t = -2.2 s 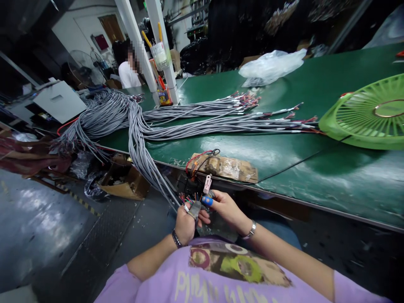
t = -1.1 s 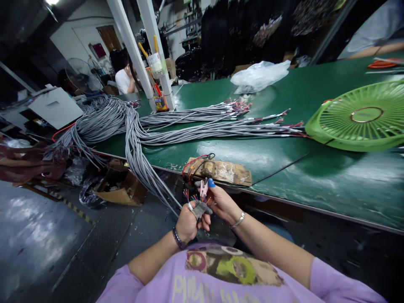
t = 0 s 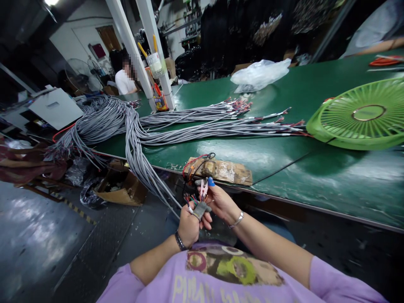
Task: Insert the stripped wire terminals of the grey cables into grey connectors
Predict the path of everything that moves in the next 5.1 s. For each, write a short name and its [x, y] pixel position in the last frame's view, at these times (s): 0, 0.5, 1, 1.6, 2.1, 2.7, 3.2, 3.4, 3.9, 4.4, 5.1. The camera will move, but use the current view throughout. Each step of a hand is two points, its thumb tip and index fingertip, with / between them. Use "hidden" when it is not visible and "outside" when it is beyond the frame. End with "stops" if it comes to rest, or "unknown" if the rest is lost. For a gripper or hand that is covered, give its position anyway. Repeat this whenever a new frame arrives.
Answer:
bunch of grey cables with stripped ends: [199, 210] [195, 211] [197, 209] [196, 208] [198, 208] [195, 210] [198, 206] [198, 206] [191, 211] [206, 209] [203, 225]
left hand: [205, 203]/[206, 210] [198, 203]/[202, 210] [202, 201]/[203, 208] [200, 203]/[199, 203] [200, 205]/[201, 206] [197, 205]/[198, 207] [201, 201]/[202, 203] [201, 203]/[202, 206] [196, 204]/[201, 207] [209, 220]/[214, 217] [213, 221]/[213, 230]
right hand: [206, 178]/[201, 185] [208, 181]/[201, 185] [207, 181]/[201, 185] [210, 182]/[204, 189] [207, 179]/[201, 184] [206, 183]/[201, 189] [206, 179]/[200, 185] [206, 179]/[200, 184] [212, 186]/[208, 193] [208, 220]/[204, 214] [203, 212]/[209, 215]

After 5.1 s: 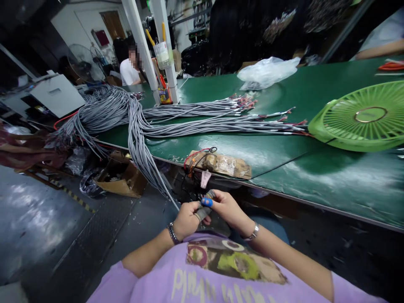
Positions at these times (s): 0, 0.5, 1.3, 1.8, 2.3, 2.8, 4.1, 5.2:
bunch of grey cables with stripped ends: [201, 213] [197, 205] [197, 208] [191, 203] [194, 197] stops
left hand: [211, 209]/[211, 218] [203, 198]/[204, 207] [203, 201]/[203, 211] [198, 198]/[199, 206] [201, 193]/[203, 201] [203, 194]/[203, 201] [203, 193]/[204, 201] [201, 192]/[203, 198]
right hand: [202, 201]/[207, 204] [205, 196]/[209, 201] [202, 195]/[203, 201] [214, 181]/[210, 189] [209, 175]/[203, 184] [209, 172]/[202, 180] [209, 171]/[202, 177] [209, 173]/[203, 183]

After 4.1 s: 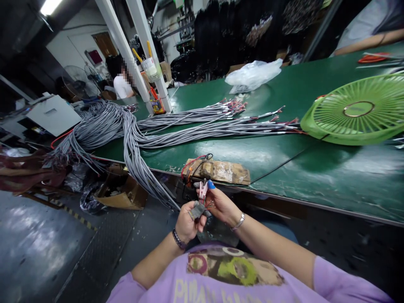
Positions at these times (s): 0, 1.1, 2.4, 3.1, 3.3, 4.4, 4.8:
bunch of grey cables with stripped ends: [198, 210] [196, 211] [195, 209] [197, 220] [199, 223] [196, 225] [199, 227]
left hand: [203, 205]/[205, 213] [200, 204]/[203, 210] [200, 203]/[203, 210] [204, 214]/[201, 227] [205, 216]/[202, 228] [203, 219]/[201, 231] [207, 220]/[202, 233]
right hand: [207, 181]/[200, 187] [207, 183]/[202, 194] [208, 181]/[201, 191] [203, 204]/[201, 207] [201, 214]/[205, 212] [201, 217]/[206, 218] [200, 216]/[203, 218]

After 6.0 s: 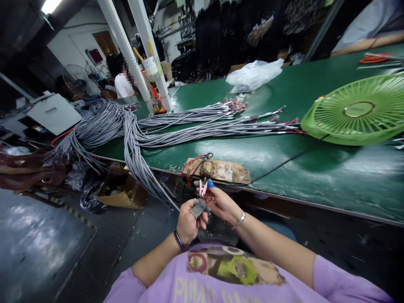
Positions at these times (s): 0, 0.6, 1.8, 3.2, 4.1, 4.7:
bunch of grey cables with stripped ends: [198, 209] [197, 214] [198, 219] [195, 217] [195, 217] [190, 216]
left hand: [204, 202]/[206, 210] [202, 207]/[204, 216] [204, 213]/[204, 223] [200, 210]/[203, 217] [199, 209]/[203, 219] [194, 208]/[197, 217]
right hand: [205, 180]/[200, 187] [205, 183]/[200, 186] [207, 194]/[206, 208] [200, 206]/[204, 209] [199, 206]/[203, 210] [205, 200]/[208, 205]

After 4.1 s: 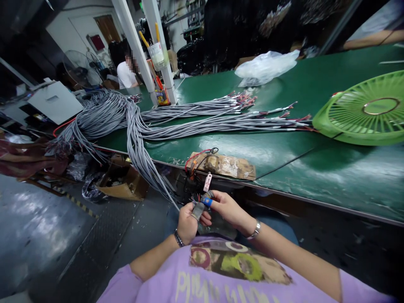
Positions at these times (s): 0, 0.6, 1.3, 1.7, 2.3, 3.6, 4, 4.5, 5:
bunch of grey cables with stripped ends: [198, 210] [193, 209] [200, 203] [200, 202] [201, 207] [200, 208] [202, 204] stops
left hand: [202, 203]/[206, 213] [197, 202]/[200, 210] [206, 198]/[207, 206] stops
right hand: [203, 200]/[206, 204] [209, 194]/[211, 199] [211, 175]/[208, 183] [211, 177]/[207, 182] [212, 176]/[206, 183] [210, 177]/[205, 180] [210, 175]/[203, 180] stops

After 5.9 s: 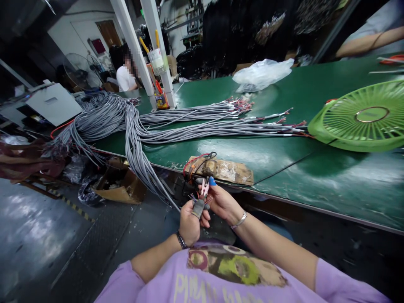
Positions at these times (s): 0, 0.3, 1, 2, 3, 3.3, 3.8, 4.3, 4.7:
bunch of grey cables with stripped ends: [198, 208] [198, 212] [199, 208] [204, 221] [194, 215] [192, 213] [200, 208] [201, 209] [199, 212]
left hand: [201, 200]/[205, 207] [200, 202]/[204, 211] [203, 204]/[205, 208] [209, 219]/[210, 224] [199, 208]/[205, 218] [197, 206]/[201, 216] [206, 202]/[208, 210] [207, 203]/[209, 212] [205, 206]/[207, 214]
right hand: [208, 178]/[203, 184] [211, 179]/[202, 185] [207, 181]/[203, 185] [202, 210]/[207, 214] [198, 205]/[203, 210] [203, 201]/[206, 207] [209, 181]/[204, 189] stops

